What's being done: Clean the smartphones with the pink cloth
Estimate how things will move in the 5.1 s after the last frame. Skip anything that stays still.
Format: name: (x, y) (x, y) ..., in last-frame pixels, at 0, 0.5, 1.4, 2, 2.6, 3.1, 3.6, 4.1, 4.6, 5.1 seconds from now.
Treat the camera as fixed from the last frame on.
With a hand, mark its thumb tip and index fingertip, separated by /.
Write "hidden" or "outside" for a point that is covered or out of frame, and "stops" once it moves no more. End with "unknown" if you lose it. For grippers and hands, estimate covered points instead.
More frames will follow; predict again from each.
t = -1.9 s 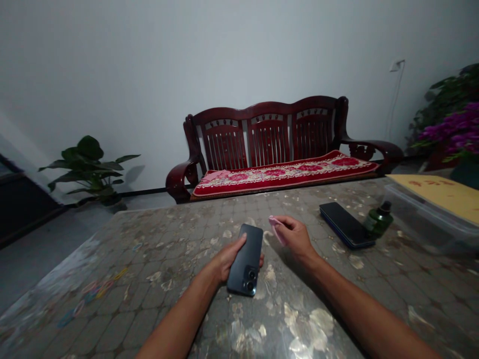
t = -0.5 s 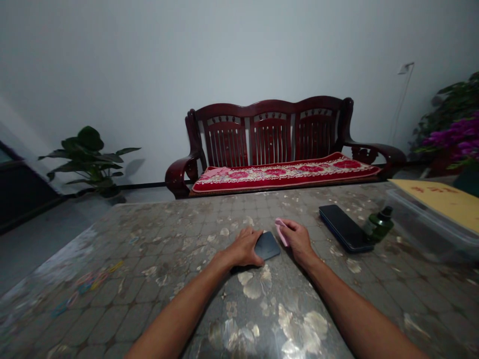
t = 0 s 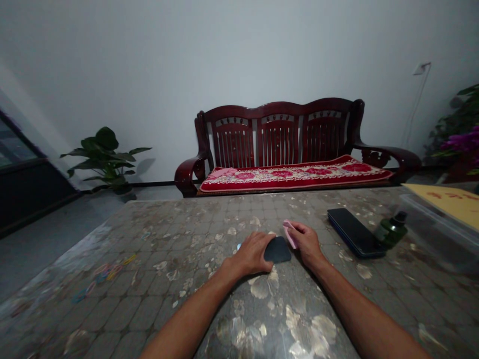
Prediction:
blue-gray smartphone: (274, 250) (265, 252) (262, 252) (255, 255) (256, 255) (263, 250) (263, 250) (264, 249) (264, 248) (251, 253)
small pink cloth: (290, 235) (287, 233) (275, 239) (259, 246) (261, 244) (246, 244) (242, 246) (244, 254) (248, 253) (254, 247)
left hand: (269, 266)/(277, 239) (249, 274)/(250, 235) (244, 269)/(245, 236) (245, 270)/(244, 235) (245, 269)/(244, 234) (246, 271)/(243, 232) (246, 270)/(241, 230) (244, 266)/(241, 230) stops
right hand: (286, 227)/(284, 223) (285, 232)/(280, 229) (279, 242)/(273, 243) (263, 250)/(256, 250) (264, 247)/(261, 249) (248, 249)/(246, 249) (248, 249)/(243, 250) (249, 259)/(242, 261) (249, 259)/(248, 261) (255, 253)/(253, 251)

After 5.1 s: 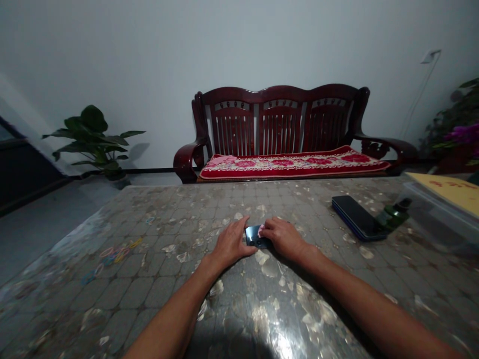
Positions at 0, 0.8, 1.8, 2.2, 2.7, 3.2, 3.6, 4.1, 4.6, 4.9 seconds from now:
blue-gray smartphone: (258, 236) (267, 235) (270, 235) (270, 234) (267, 230) stops
small pink cloth: (261, 230) (276, 229) (284, 218) (291, 222) (288, 222) (280, 223) (267, 236) (266, 237) (271, 236) (285, 223)
right hand: (262, 236)/(260, 235) (279, 233)/(273, 232) (290, 223)/(281, 222) (296, 228)/(289, 227) (294, 227)/(286, 224) (286, 228)/(277, 225) (270, 239)/(266, 242) (268, 242)/(267, 245) (272, 240)/(272, 244) (292, 226)/(284, 228)

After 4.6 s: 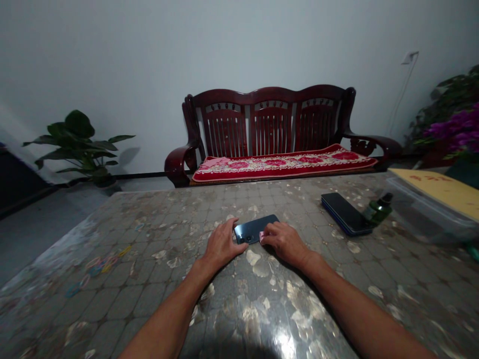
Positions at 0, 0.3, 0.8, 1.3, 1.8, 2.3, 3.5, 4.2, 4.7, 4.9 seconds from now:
small pink cloth: (262, 236) (277, 223) (264, 226) (258, 231) (256, 234) (263, 228) (256, 224) (258, 214) (260, 209) (256, 214)
left hand: (243, 245)/(238, 220) (243, 244)/(238, 220) (242, 244)/(238, 221) (244, 243)/(238, 225) (249, 244)/(239, 228) (252, 249)/(243, 233) (250, 248)/(252, 239) stops
right hand: (264, 240)/(263, 245) (283, 226)/(275, 228) (267, 232)/(261, 232) (262, 236)/(257, 237) (261, 238)/(256, 240) (268, 233)/(261, 236) (257, 224)/(254, 229) (259, 218)/(257, 220) (260, 213)/(258, 216) (258, 217)/(254, 219)

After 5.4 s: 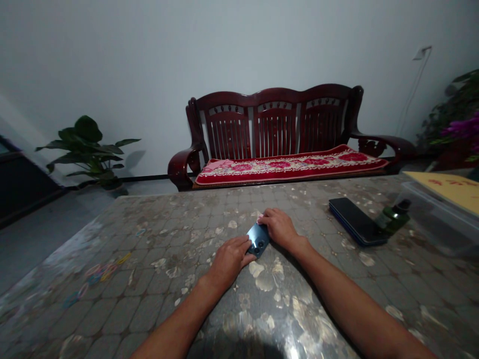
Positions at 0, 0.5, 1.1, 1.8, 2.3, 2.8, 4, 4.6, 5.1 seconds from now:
small pink cloth: (260, 218) (261, 218) (259, 222) (269, 220) (268, 220) (269, 223) stops
left hand: (252, 259)/(253, 246) (256, 263)/(253, 247) (261, 260)/(256, 243) (251, 252)/(254, 238) (240, 254)/(248, 231) (244, 250)/(249, 229) stops
right hand: (261, 221)/(258, 223) (262, 221)/(259, 223) (262, 224)/(258, 226) (274, 223)/(267, 225) (277, 222)/(266, 225) (281, 225)/(267, 226) (277, 229)/(267, 229) (275, 229)/(267, 228) (272, 228)/(265, 229)

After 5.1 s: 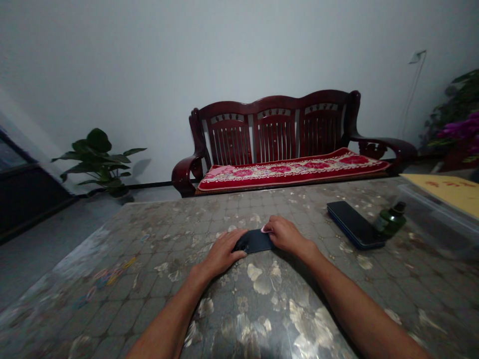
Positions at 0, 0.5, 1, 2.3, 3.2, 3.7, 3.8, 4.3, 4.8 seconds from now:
small pink cloth: (265, 229) (264, 229) (269, 226) (255, 237) (253, 239) (248, 240) (248, 241) (258, 243) (257, 244)
right hand: (270, 232)/(263, 233) (270, 231)/(263, 233) (275, 229)/(267, 230) (260, 238)/(254, 240) (257, 244)/(252, 245) (251, 248)/(247, 248) (250, 248)/(246, 248) (262, 249)/(256, 252) (262, 249)/(256, 253)

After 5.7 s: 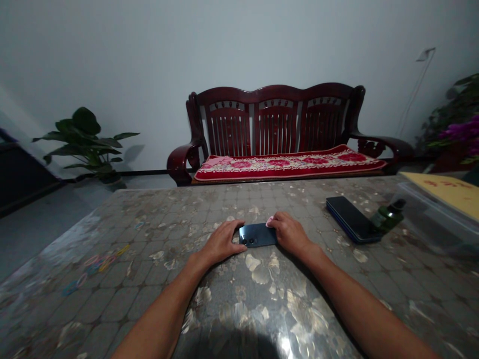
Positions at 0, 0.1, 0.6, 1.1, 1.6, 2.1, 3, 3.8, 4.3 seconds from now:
blue-gray smartphone: (262, 235) (263, 235) (263, 234) (264, 232) (259, 226) (263, 235) stops
small pink cloth: (269, 221) (272, 220) (276, 217) (283, 219) (277, 215) (273, 212) (271, 234) (273, 238) (275, 240)
left hand: (244, 248)/(245, 224) (244, 247)/(245, 225) (243, 246)/(246, 227) (243, 246)/(245, 229) (246, 242)/(241, 227) (261, 259)/(257, 239) (257, 258)/(260, 239) stops
right hand: (276, 227)/(267, 228) (278, 225)/(269, 225) (283, 221)/(273, 222) (288, 223)/(279, 219) (284, 220)/(274, 217) (276, 216)/(269, 216) (277, 238)/(269, 240) (282, 243)/(272, 245) (282, 247)/(274, 251)

